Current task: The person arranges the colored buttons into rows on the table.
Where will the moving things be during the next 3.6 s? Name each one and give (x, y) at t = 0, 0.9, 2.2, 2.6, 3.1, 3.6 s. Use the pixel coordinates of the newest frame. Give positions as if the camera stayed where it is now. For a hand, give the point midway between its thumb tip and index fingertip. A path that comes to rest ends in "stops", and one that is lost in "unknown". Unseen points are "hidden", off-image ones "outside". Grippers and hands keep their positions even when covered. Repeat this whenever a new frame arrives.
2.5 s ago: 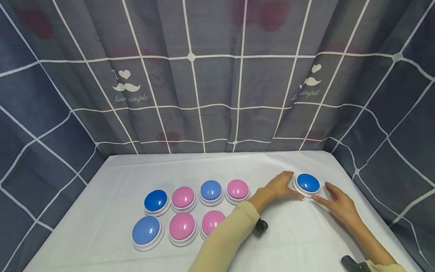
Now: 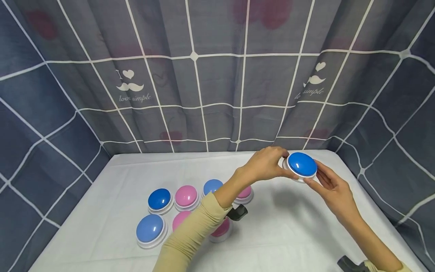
dark blue button with white base: (301, 166) (275, 185) (253, 214) (251, 219) stops
left hand: (294, 170) (267, 191) (244, 223) (243, 228) stops
right hand: (311, 171) (283, 189) (258, 218) (256, 222) stops

